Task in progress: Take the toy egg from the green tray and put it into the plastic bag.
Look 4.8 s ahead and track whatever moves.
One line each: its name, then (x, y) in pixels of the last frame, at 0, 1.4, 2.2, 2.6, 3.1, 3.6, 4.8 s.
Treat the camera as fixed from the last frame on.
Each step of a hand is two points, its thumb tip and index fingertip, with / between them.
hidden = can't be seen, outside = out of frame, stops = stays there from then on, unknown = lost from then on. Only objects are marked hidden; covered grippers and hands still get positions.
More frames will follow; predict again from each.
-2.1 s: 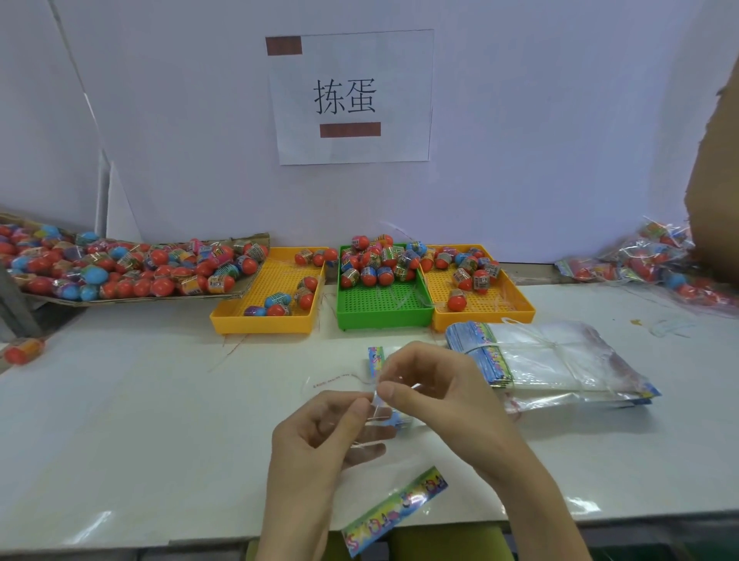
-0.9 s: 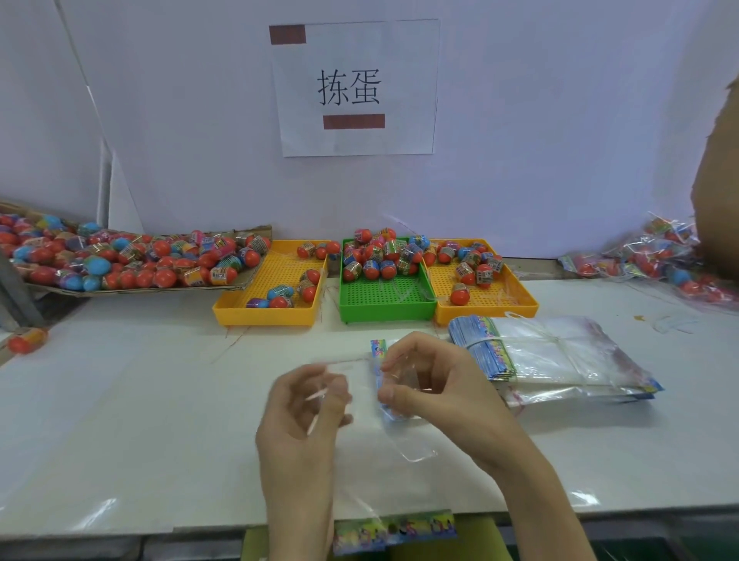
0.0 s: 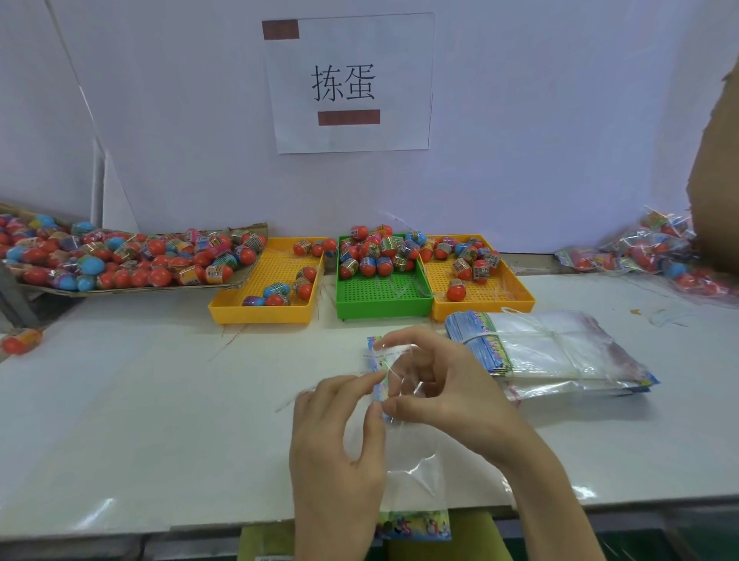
clear plastic bag with colorful header: (390, 457) (400, 468) (404, 467) (405, 464) (400, 435) (404, 466) (391, 489)
red toy egg with orange label: (456, 290) (432, 248) (402, 383) (387, 388) (405, 365) (400, 414) (398, 479)
left hand: (378, 403)/(389, 369) (398, 412)/(406, 410) (394, 411)/(400, 414) (387, 407)/(383, 411) (170, 364)/(163, 329) (386, 407)/(393, 388) (372, 402)/(375, 415)
right hand: (382, 406)/(373, 348) (437, 234)/(412, 243) (389, 352)/(397, 369) (388, 401)/(383, 377) (406, 371)/(399, 348) (405, 410)/(388, 386) (393, 425)/(392, 440)

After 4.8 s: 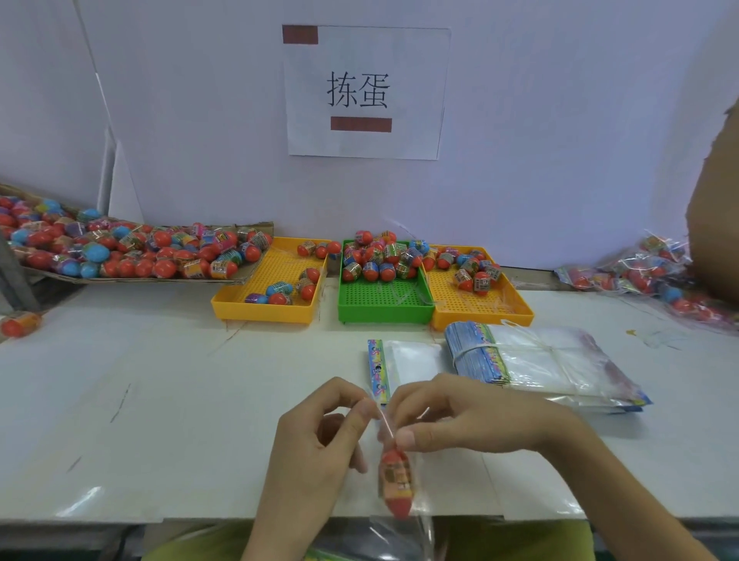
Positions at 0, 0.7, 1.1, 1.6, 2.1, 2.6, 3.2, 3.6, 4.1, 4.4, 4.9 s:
clear plastic bag with colorful header: (387, 492) (388, 456) (386, 448) (379, 450) (373, 452) (373, 467) (374, 462) (362, 415) (341, 390) (345, 399) (348, 397)
red toy egg with orange label: (396, 481) (384, 449) (383, 446) (378, 443) (386, 444) (382, 484) (386, 480) (378, 427) (364, 397) (372, 402) (368, 411)
red toy egg with green label: hidden hidden hidden (466, 247) (347, 366) (354, 415) (354, 454) (338, 413) (321, 403) (336, 416) (334, 431)
left hand: (373, 404)/(375, 418) (363, 378)/(357, 405) (363, 381)/(360, 408) (350, 395)/(353, 411) (355, 396)/(357, 406) (345, 392)/(351, 410) (343, 376)/(336, 386) (364, 413)/(365, 387) (343, 409)/(335, 399) (334, 398)/(328, 384) (340, 409)/(323, 380)
right hand: (392, 429)/(390, 444) (434, 263)/(456, 239) (440, 286)/(443, 276) (457, 249)/(453, 241) (357, 349)/(349, 350) (353, 389)/(355, 396) (350, 455)/(351, 440) (360, 388)/(356, 387) (342, 406)/(344, 383) (342, 394)/(358, 389) (357, 382)/(356, 364)

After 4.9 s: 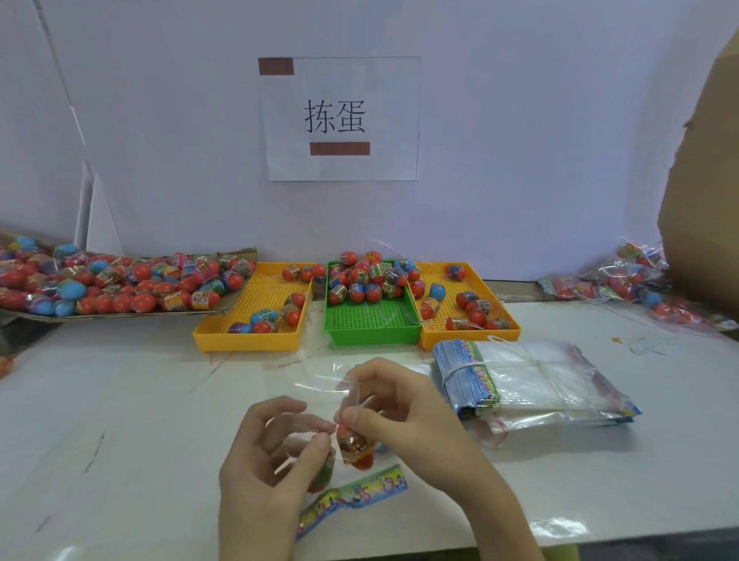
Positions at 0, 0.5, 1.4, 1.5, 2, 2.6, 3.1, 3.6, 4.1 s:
clear plastic bag with colorful header: (335, 430) (342, 405) (309, 409) (297, 414) (284, 447) (322, 435) (332, 432) (331, 423) (328, 423)
red toy egg with orange label: (356, 444) (359, 423) (325, 415) (331, 410) (313, 443) (355, 424) (359, 440) (351, 435) (352, 433)
red toy egg with green label: (321, 468) (326, 432) (296, 438) (296, 434) (302, 480) (315, 455) (320, 457) (311, 448) (313, 449)
left hand: (327, 444)/(307, 414) (321, 430)/(330, 414) (334, 456)/(320, 434) (340, 450)/(318, 429) (258, 413)/(280, 416) (339, 440)/(321, 390) (328, 437)/(332, 416) (319, 426)/(326, 412) (320, 430)/(330, 417)
right hand: (344, 413)/(341, 394) (341, 388)/(368, 393) (335, 408)/(340, 403) (344, 398)/(346, 403) (339, 408)/(337, 417) (338, 412)/(337, 376) (343, 407)/(342, 366) (449, 318)/(459, 313) (416, 259)/(418, 268)

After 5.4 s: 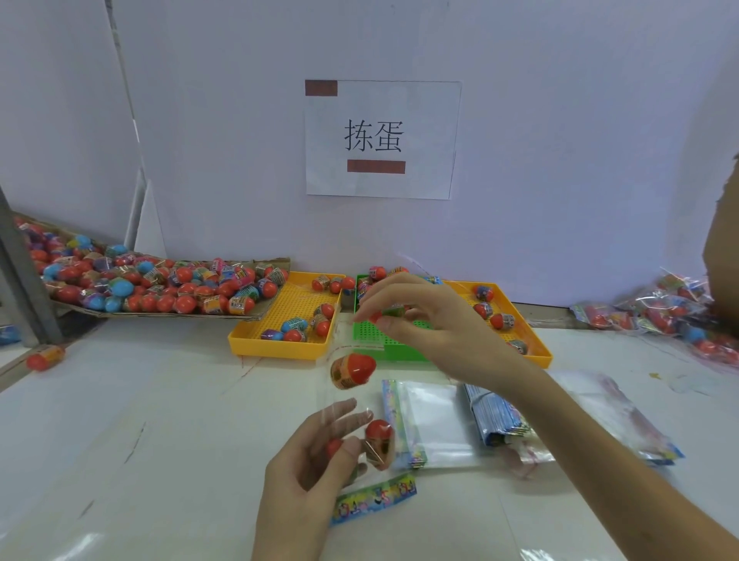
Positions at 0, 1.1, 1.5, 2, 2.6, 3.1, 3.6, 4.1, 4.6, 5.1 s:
clear plastic bag with colorful header: (360, 419) (357, 419) (362, 423) (369, 440) (368, 437) (338, 449) (331, 445) (349, 445) (362, 440) (367, 432)
red toy egg with orange label: (380, 444) (375, 439) (374, 443) (386, 467) (389, 446) (370, 440) (364, 446) (376, 452) (384, 457) (385, 458)
red toy egg with green label: (339, 457) (335, 456) (340, 465) (348, 472) (347, 455) (350, 478) (325, 473) (337, 477) (339, 471) (342, 466)
red toy egg with green and brown label: (352, 370) (361, 366) (365, 380) (374, 426) (361, 423) (331, 431) (314, 428) (327, 434) (341, 432) (349, 432)
red toy egg with dark label: (517, 347) (517, 347) (517, 347) (517, 347) (517, 347) (517, 347) (517, 347) (517, 347) (480, 300) (371, 363)
left hand: (353, 446)/(358, 411) (354, 452)/(351, 411) (335, 427)/(353, 408) (345, 434)/(361, 405) (382, 456)/(372, 417) (374, 465)/(360, 421) (364, 435)/(344, 426) (371, 450)/(354, 431) (372, 463)/(359, 425) (373, 453)/(370, 428)
right hand: (373, 319)/(353, 321) (353, 373)/(342, 350) (363, 398)/(351, 366) (382, 413)/(353, 417) (370, 404)/(355, 401) (357, 437)/(353, 424) (351, 434)/(345, 421) (500, 325)/(492, 322) (483, 288)/(483, 285) (362, 379)/(360, 362)

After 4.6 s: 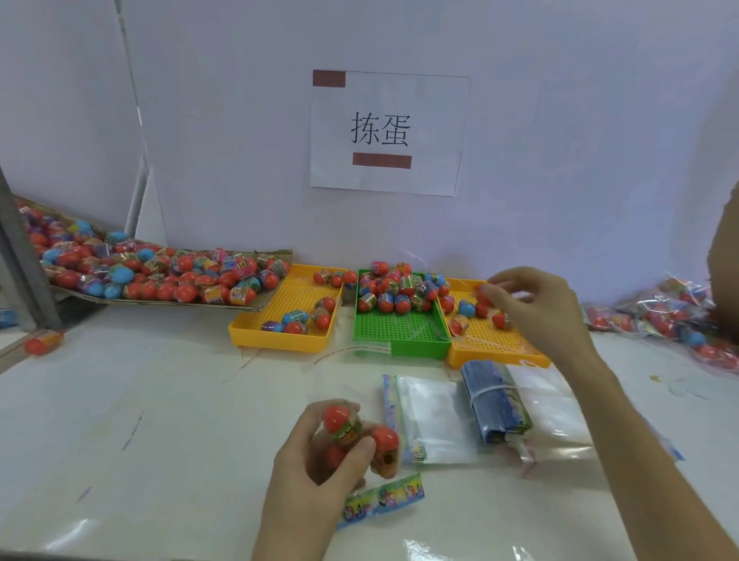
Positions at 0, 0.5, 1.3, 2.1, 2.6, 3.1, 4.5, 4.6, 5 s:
clear plastic bag with colorful header: (363, 434) (368, 426) (362, 429) (365, 453) (336, 440) (352, 450) (327, 455) (326, 455) (359, 469)
red toy egg with orange label: (385, 451) (386, 452) (379, 452) (384, 478) (361, 463) (365, 481) (360, 472) (355, 477) (380, 495)
red toy egg with green label: (339, 464) (342, 459) (337, 460) (347, 478) (331, 476) (337, 494) (327, 494) (322, 498) (344, 506)
red toy egg with green and brown label: (343, 425) (350, 425) (345, 424) (348, 437) (318, 430) (322, 438) (307, 457) (306, 458) (339, 465)
red toy egg with dark label: (488, 296) (379, 354) (374, 402) (394, 438) (363, 410) (380, 420) (350, 423) (344, 429) (384, 449)
left hand: (373, 456)/(360, 419) (373, 447)/(371, 421) (375, 445)/(370, 411) (389, 447)/(373, 427) (349, 441)/(343, 417) (365, 450)/(357, 438) (265, 410)/(306, 420) (275, 410)/(309, 419) (307, 415)/(332, 419)
right hand: (488, 285)/(488, 283) (365, 373)/(364, 355) (405, 359)/(394, 321) (365, 396)/(384, 408) (348, 431)/(358, 415) (344, 416)/(348, 399) (346, 437)/(346, 412) (345, 448)/(342, 410) (378, 395)/(383, 405)

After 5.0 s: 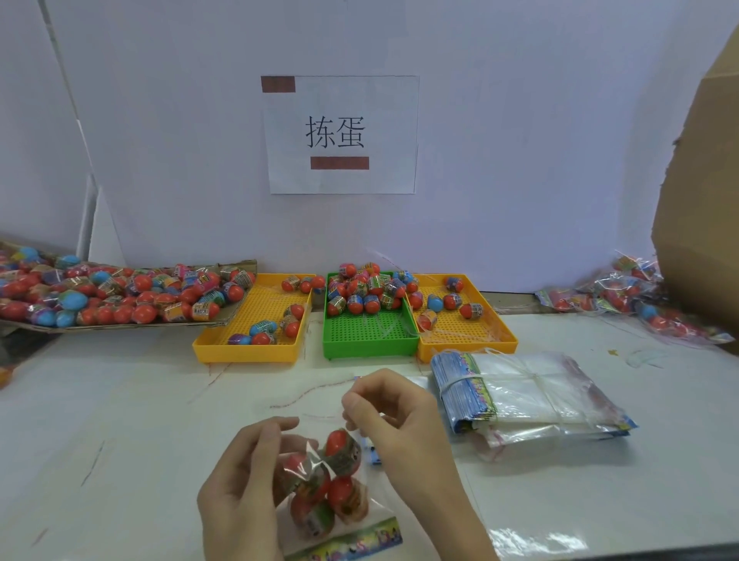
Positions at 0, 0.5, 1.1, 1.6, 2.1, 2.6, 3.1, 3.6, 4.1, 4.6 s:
clear plastic bag with colorful header: (326, 474) (351, 468) (359, 484) (371, 486) (371, 494) (373, 481) (317, 461) (320, 463) (327, 464) (332, 450)
red toy egg with orange label: (348, 497) (369, 492) (382, 504) (394, 513) (392, 519) (395, 510) (343, 473) (346, 474) (354, 478) (353, 464)
red toy egg with green label: (312, 514) (335, 503) (349, 515) (360, 522) (358, 527) (357, 515) (308, 495) (310, 496) (319, 497) (320, 480)
red toy egg with green and brown label: (305, 473) (337, 462) (348, 468) (362, 472) (363, 475) (361, 471) (297, 456) (301, 458) (312, 458) (317, 446)
red toy egg with dark label: (342, 452) (369, 444) hidden hidden hidden (395, 457) (325, 428) (329, 429) (341, 432) (347, 422)
thin clear adhesive backing strip: hidden hidden hidden hidden (359, 406) (400, 383) (463, 359) hidden hidden hidden
left hand: (269, 426)/(297, 428) (314, 400)/(328, 392) (327, 414)/(356, 397) (348, 412)/(377, 403) (352, 421)/(369, 415) (332, 414)/(357, 415) (244, 413)/(262, 408) (247, 414)/(266, 409) (262, 406)/(285, 402) (279, 397)/(290, 392)
right hand: (342, 398)/(346, 408) (374, 387)/(383, 373) (342, 406)/(334, 399) (351, 400)/(345, 394) (358, 397)/(356, 402) (413, 361)/(410, 374) (497, 338)/(495, 348) (478, 382)/(449, 378) (419, 372)/(413, 372) (358, 396)/(359, 406)

